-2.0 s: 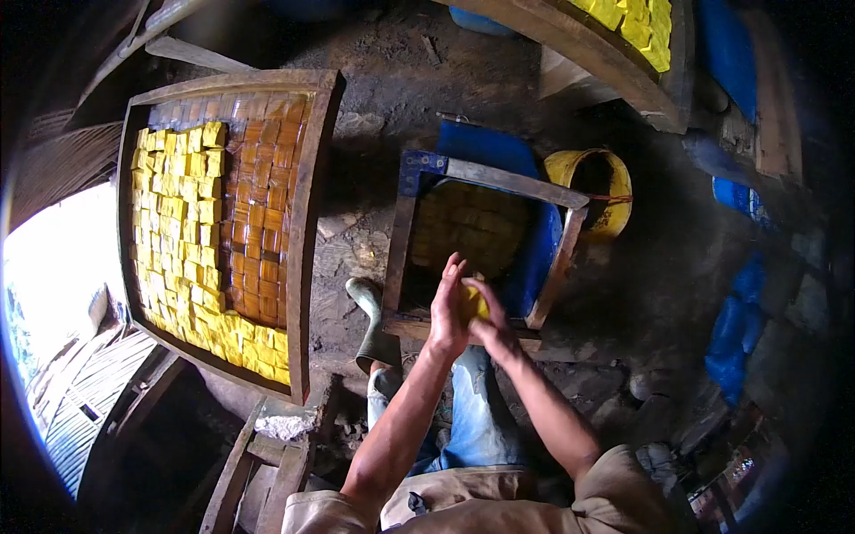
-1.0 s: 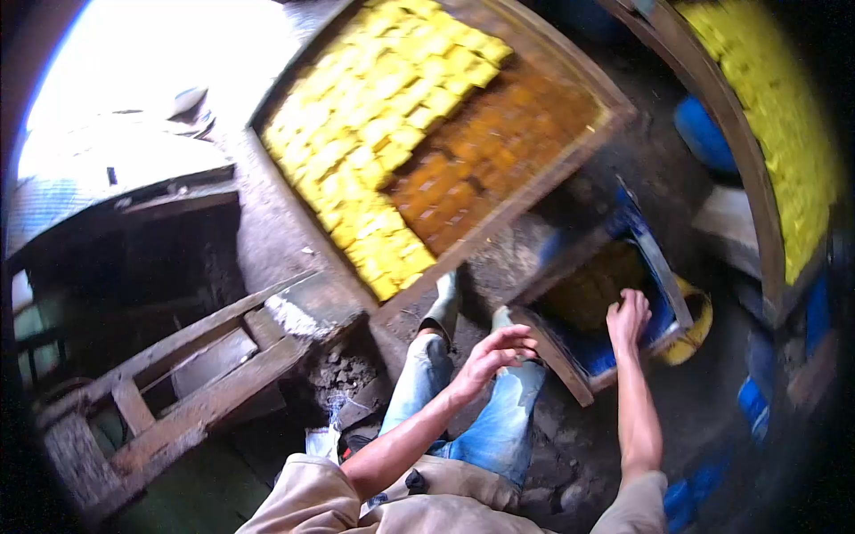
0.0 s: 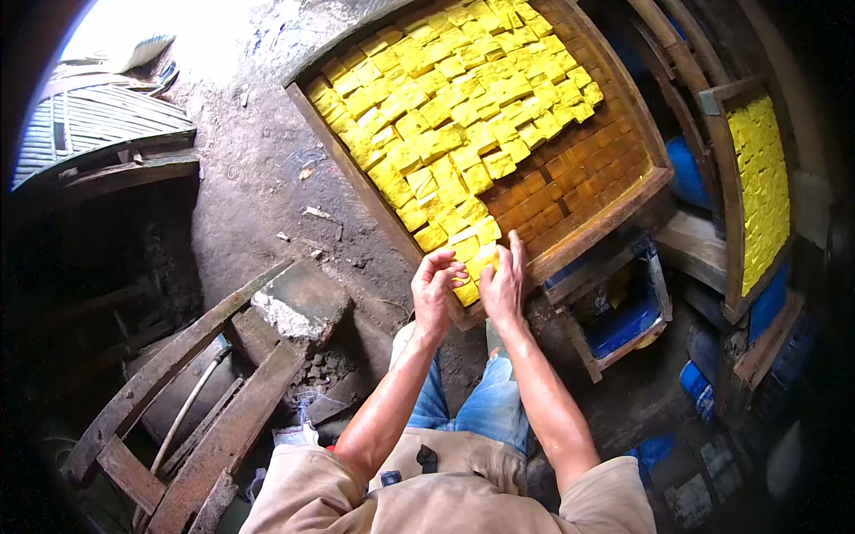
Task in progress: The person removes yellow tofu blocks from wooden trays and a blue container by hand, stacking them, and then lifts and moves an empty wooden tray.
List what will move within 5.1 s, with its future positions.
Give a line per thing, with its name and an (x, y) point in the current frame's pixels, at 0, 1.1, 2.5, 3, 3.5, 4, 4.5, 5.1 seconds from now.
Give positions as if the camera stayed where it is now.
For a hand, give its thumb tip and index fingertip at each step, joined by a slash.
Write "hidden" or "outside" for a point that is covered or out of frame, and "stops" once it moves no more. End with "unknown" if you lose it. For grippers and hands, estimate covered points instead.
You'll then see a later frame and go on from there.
large stack of yellow tofu blocks: (478, 248) (457, 223) (397, 275) (380, 275) (366, 271) (389, 272) (369, 302) (365, 306)
left hand: (451, 268)/(451, 253) (418, 249)/(417, 229) (375, 268)/(393, 240) (355, 273)/(373, 236) (343, 266)/(367, 228) (355, 263)/(363, 236) (325, 301)/(349, 268) (323, 306)/(342, 275)
right hand: (490, 263)/(500, 246) (450, 235)/(465, 203) (466, 273)/(480, 260) (450, 258)/(464, 238) (437, 236)/(457, 210) (415, 290)/(410, 252) (430, 238)/(438, 224) (444, 265)/(428, 248)

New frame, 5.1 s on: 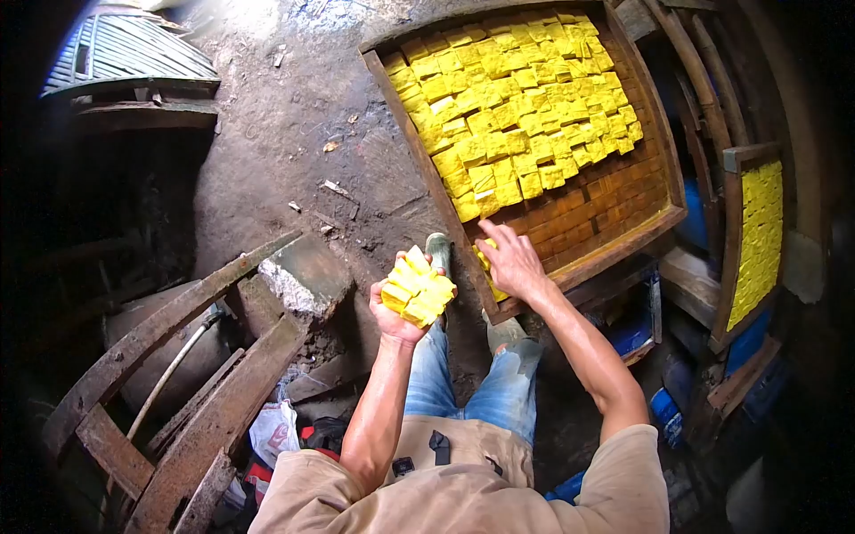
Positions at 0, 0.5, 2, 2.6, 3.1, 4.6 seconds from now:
large stack of yellow tofu blocks: (417, 288) (419, 289) (426, 293) (434, 293) (469, 267) (605, 193)
small bunch of yellow tofu blocks: (629, 131) (629, 131) (629, 131) (629, 131) (629, 131) (631, 113)
left hand: (378, 282)/(401, 254) (379, 285)/(404, 252) (387, 286)/(412, 253) (394, 284)/(424, 250) (440, 238)/(473, 222) (594, 162)/(606, 167)
right hand: (493, 260)/(481, 241) (505, 282)/(488, 259) (512, 269)/(512, 248) (512, 255)/(521, 224) (506, 255)/(506, 222) (633, 115)/(641, 107)

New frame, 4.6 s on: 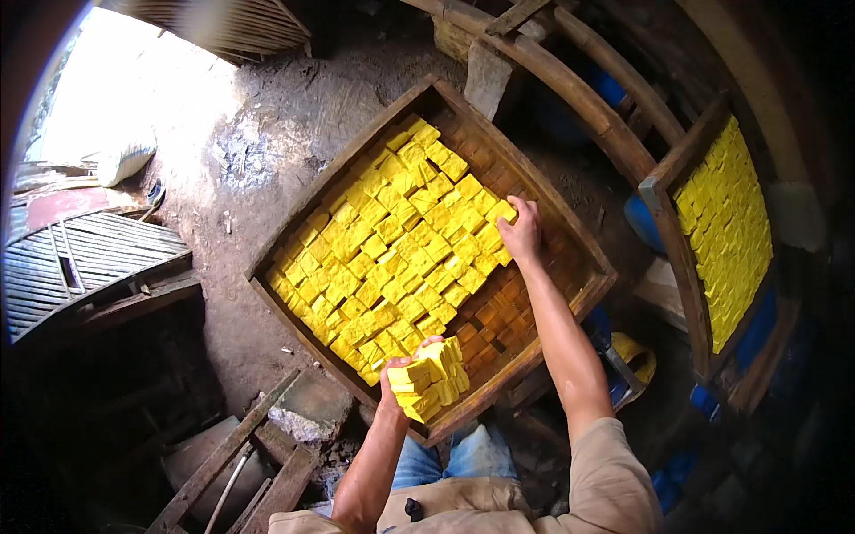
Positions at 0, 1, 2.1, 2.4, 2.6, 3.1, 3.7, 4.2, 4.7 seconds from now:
large stack of yellow tofu blocks: (429, 379) (416, 371) (409, 405) (447, 426) (488, 449) (505, 447) (544, 443) (544, 437) (546, 450)
small bunch of yellow tofu blocks: (501, 214) (475, 203) (482, 208) (531, 410) (557, 457) (549, 386) hidden hidden hidden
left hand: (404, 363)/(441, 339) (385, 357)/(422, 330) (376, 390)/(409, 367) (424, 413)/(455, 390) (479, 434)/(504, 419) (490, 427)/(493, 436) (541, 431)/(551, 421) (538, 417)/(544, 415) (551, 426)/(557, 436)
right hand: (503, 216)/(511, 200) (471, 209)/(483, 187) (500, 221)/(488, 205) (553, 424)/(553, 404) (568, 465)/(569, 453) (547, 387)/(556, 380) (537, 386)/(540, 381) (556, 457)/(565, 440) (579, 438)/(579, 422)

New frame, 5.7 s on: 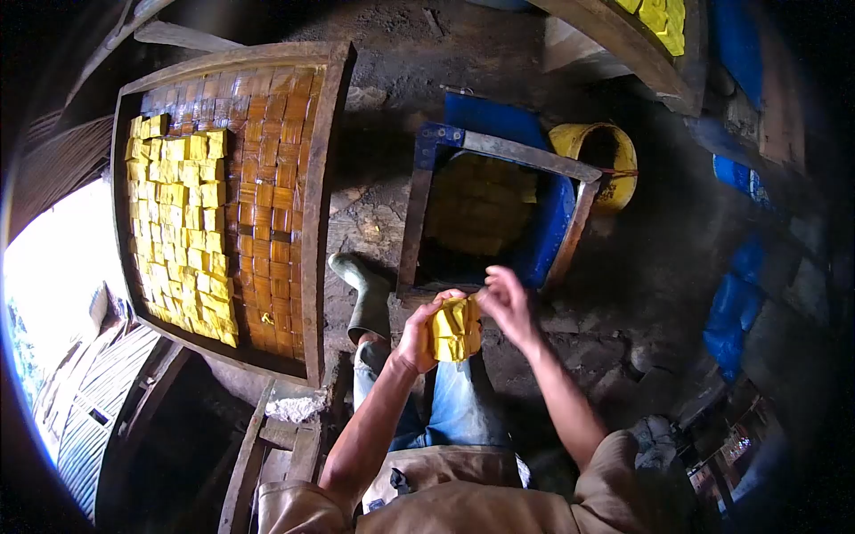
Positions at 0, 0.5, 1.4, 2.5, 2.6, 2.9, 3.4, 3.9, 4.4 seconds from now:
large stack of yellow tofu blocks: (456, 328) (477, 339) (457, 326) (520, 216) (523, 208) (521, 213) (520, 213) (520, 213) hidden
left hand: (438, 296)/(461, 293) (480, 297)/(482, 284) (440, 303)/(464, 292) (428, 295)/(439, 269) (424, 305)/(438, 275) (426, 312)/(441, 288) (423, 318)/(438, 290) (411, 340)/(426, 311) (249, 337)/(258, 308)
right hand: (479, 295)/(489, 270) (507, 277)/(500, 252) (510, 259)/(515, 235) (516, 208)/(528, 208) (523, 198)/(535, 210) (510, 217)/(525, 217) (497, 232)/(514, 226) (489, 239)/(494, 231) (225, 207)/(215, 187)

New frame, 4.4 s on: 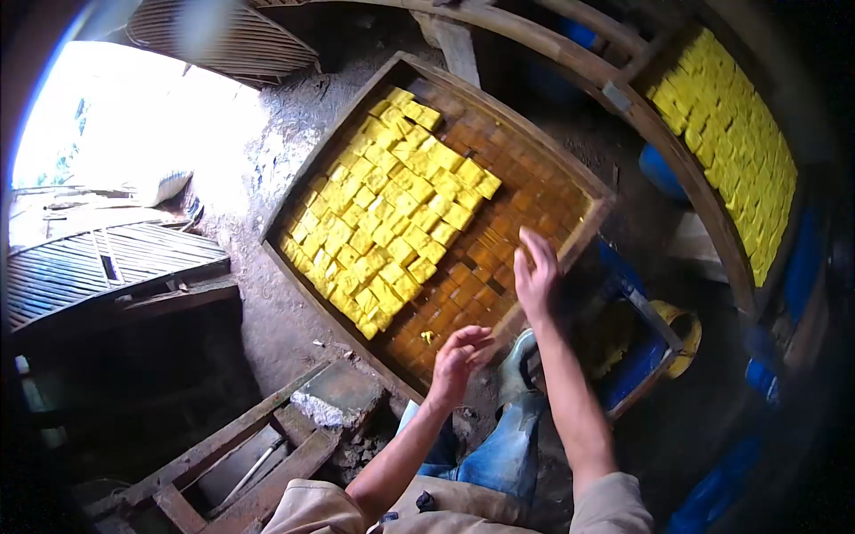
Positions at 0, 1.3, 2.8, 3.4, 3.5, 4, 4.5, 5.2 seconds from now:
large stack of yellow tofu blocks: (478, 180) (441, 167) (377, 232) (361, 244) (360, 244) (350, 236) (369, 239) (364, 262)
left hand: (470, 347)/(479, 329) (382, 251)/(394, 236) (360, 215)/(370, 203) (345, 232)/(351, 218) (343, 232)/(350, 220) (329, 229)/(341, 212) (348, 235)/(364, 215) (332, 249)/(357, 233)
right hand: (522, 251)/(524, 234) (446, 170)/(450, 145) (449, 187)/(452, 171) (431, 174)/(437, 153) (421, 182)/(431, 165) (401, 173)/(415, 150) (368, 254)/(370, 215) (433, 206)/(436, 187)

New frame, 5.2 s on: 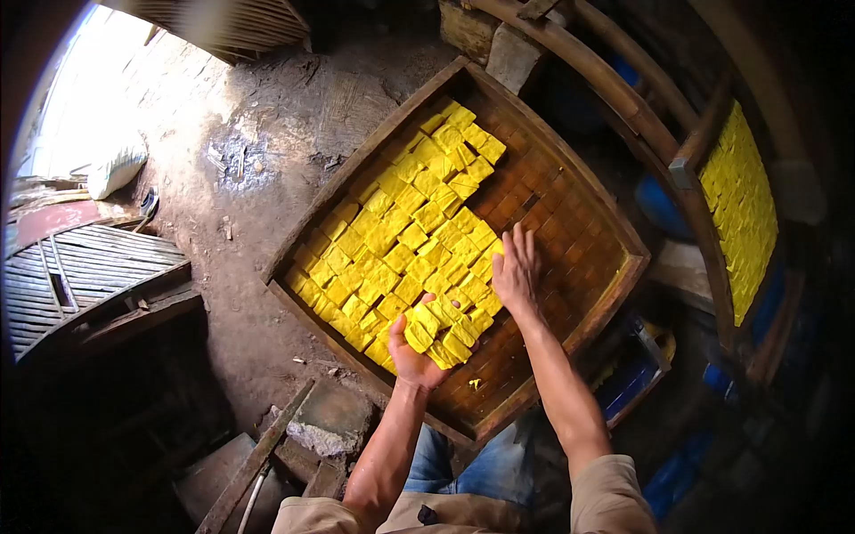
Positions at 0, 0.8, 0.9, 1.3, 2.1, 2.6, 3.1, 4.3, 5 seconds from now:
large stack of yellow tofu blocks: (440, 331) (423, 331) (424, 330) (430, 353) (594, 423) (606, 424) (611, 415) (588, 432) (602, 421)
small bunch of yellow tofu blocks: hidden hidden (466, 226) (450, 222) (604, 397) (597, 379) hidden hidden hidden
left hand: (401, 316)/(431, 296) (383, 321)/(408, 299) (384, 324)/(410, 302) (395, 345)/(419, 318) (588, 412)/(597, 399) (604, 414)/(607, 405) (613, 398)/(615, 397) (598, 413)/(590, 408) (604, 408)/(605, 399)
right hand: (496, 256)/(503, 236) (476, 238)/(485, 215) (471, 225)/(473, 203) (439, 238)/(449, 207) (608, 397)/(603, 391) (589, 372)/(604, 366) (629, 413)/(631, 399) (568, 362)/(577, 356) (610, 417)/(619, 404)

